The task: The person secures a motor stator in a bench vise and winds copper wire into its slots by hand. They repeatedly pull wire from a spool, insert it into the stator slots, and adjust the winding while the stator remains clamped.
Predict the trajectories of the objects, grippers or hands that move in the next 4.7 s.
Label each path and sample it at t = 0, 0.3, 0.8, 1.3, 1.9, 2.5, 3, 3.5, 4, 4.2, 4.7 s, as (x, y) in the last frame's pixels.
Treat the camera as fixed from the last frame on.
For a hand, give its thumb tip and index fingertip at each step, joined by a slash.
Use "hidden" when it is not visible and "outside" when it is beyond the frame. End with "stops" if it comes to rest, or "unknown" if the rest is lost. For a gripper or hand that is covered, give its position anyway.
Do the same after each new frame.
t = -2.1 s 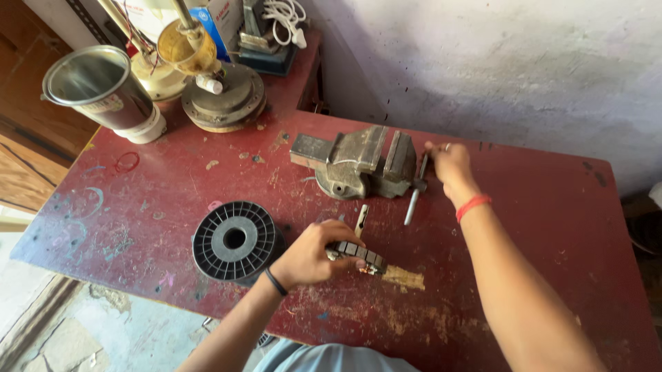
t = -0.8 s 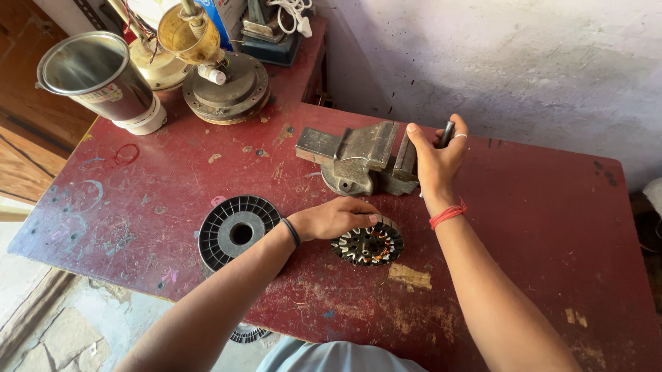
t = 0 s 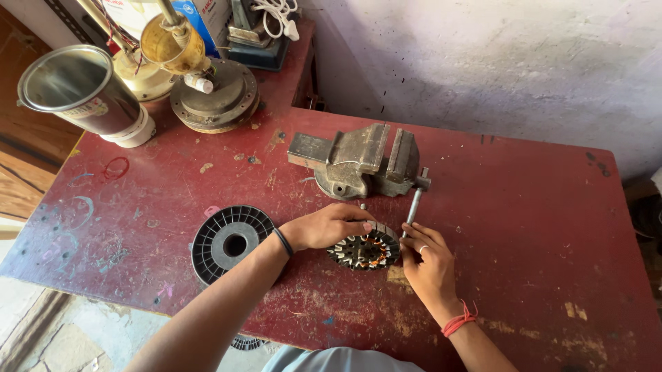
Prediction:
round motor stator with shaft: (365, 247) (367, 248) (366, 254) (365, 255) (367, 250) (382, 225) (373, 194) stops
metal bench vise handle: (415, 206) (414, 208) (413, 206) (418, 185) (421, 183) (421, 183) (421, 183) (421, 183) (418, 190) (417, 189) (420, 177)
left hand: (371, 226)/(374, 226) (372, 232)/(377, 230) (373, 245)/(379, 241) (370, 249)/(379, 245) (372, 247)/(388, 231) (364, 220)/(362, 211) (351, 194)/(359, 176) (360, 202)/(356, 183) (357, 198)/(354, 187) (362, 197)/(360, 185) (361, 197)/(366, 178)
right hand: (403, 245)/(402, 241) (405, 248)/(403, 238) (400, 245)/(405, 212) (406, 224)/(411, 206) (388, 261)/(391, 237) (409, 238)/(412, 218) (398, 210)/(404, 191) (397, 207)/(403, 188) (408, 221)/(415, 202) (412, 229)/(416, 215) (389, 217)/(392, 203)

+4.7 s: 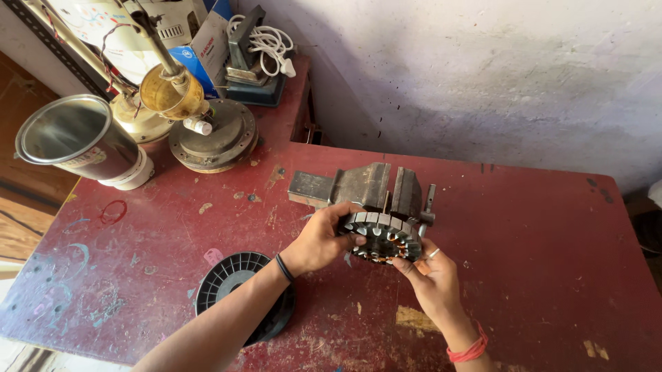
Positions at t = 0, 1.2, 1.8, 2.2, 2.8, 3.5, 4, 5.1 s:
metal bench vise handle: (426, 215) (426, 215) (426, 215) (426, 215) (422, 223) (421, 232) (426, 226) (433, 211)
left hand: (367, 241)/(371, 220) (371, 247)/(371, 216) (371, 245)/(371, 220) (374, 242)/(373, 219) (377, 244)/(377, 218) (376, 242)/(378, 215) (380, 243)/(382, 217) (382, 245)/(385, 217)
right hand: (397, 259)/(398, 243) (401, 259)/(407, 237) (415, 261)/(419, 240) (399, 279)/(420, 258) (407, 264)/(416, 244) (412, 266)/(413, 257) (455, 207)/(453, 192) (433, 211)/(435, 191)

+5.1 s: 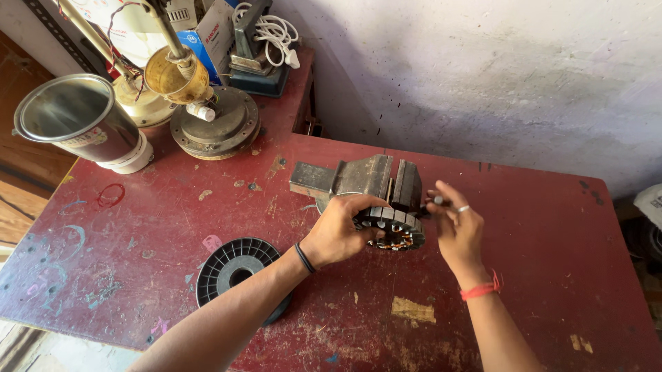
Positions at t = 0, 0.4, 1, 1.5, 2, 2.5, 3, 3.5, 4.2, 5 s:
metal bench vise handle: (432, 205) (426, 187) (423, 202) (424, 206) (423, 207) (417, 248) (417, 250) (425, 238) (431, 229) (434, 176)
right hand: (432, 206)/(435, 186) (426, 158)/(430, 147) (419, 174)/(417, 175) (422, 186)/(414, 186) (427, 196)/(424, 181) (429, 206)/(422, 207) (415, 265)/(420, 243) (413, 246)/(425, 227) (425, 234)/(427, 215) (435, 148)/(445, 133)

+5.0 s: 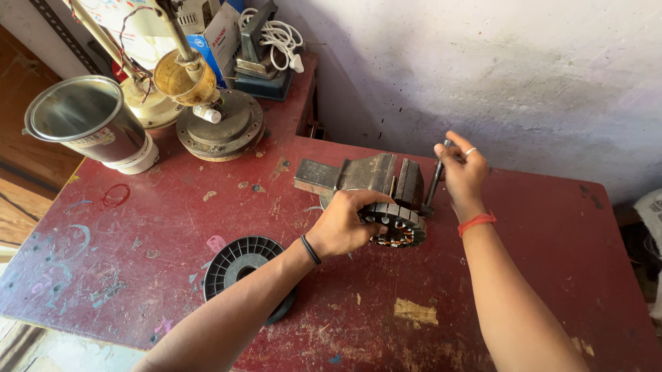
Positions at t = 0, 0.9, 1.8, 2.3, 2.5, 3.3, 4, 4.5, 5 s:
metal bench vise handle: (437, 177) (426, 194) (415, 253) (414, 255) (416, 252) (428, 228) (435, 183) (424, 195) (423, 191)
right hand: (437, 149)/(448, 135) (426, 169)/(425, 161) (435, 207)/(430, 192) (406, 278)/(413, 251) (407, 280)/(412, 256) (424, 240)/(425, 221) (441, 158)/(457, 139) (425, 171)/(429, 169) (426, 179)/(435, 160)

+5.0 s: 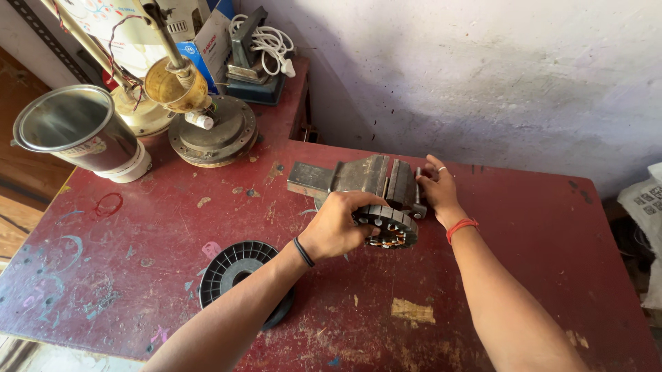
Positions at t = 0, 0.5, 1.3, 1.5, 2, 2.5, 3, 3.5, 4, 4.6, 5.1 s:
metal bench vise handle: (418, 190) (419, 211) (415, 249) (415, 248) (416, 237) (421, 231) (426, 214) (427, 215) (429, 203) (432, 199) (431, 197)
right hand: (421, 178)/(429, 159) (421, 184)/(420, 172) (420, 267)/(419, 252) (410, 281)/(414, 274) (408, 271)/(406, 262) (416, 250)/(422, 236) (426, 219)/(432, 195) (432, 223)/(436, 174) (435, 211)/(412, 184) (436, 201)/(412, 186) (435, 200)/(411, 185)

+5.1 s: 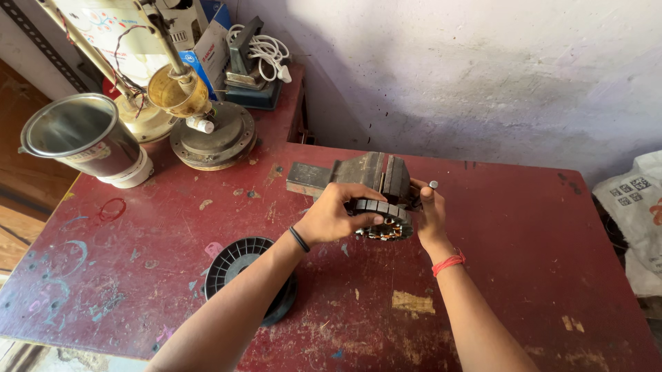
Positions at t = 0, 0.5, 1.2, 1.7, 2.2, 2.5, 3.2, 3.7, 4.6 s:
left hand: (379, 221)/(383, 204) (336, 155)/(340, 152) (387, 161)/(376, 161) (388, 164)/(378, 162) (386, 162)/(376, 165) (384, 161)/(377, 165) (385, 165)/(379, 162) stops
right hand: (429, 192)/(405, 181) (414, 177)/(408, 165) (408, 172)/(396, 167) (413, 173)/(399, 171) (406, 163)/(399, 159) (409, 159)/(395, 153) (415, 166)/(398, 159) (411, 155)/(401, 150) (411, 169)/(394, 156)

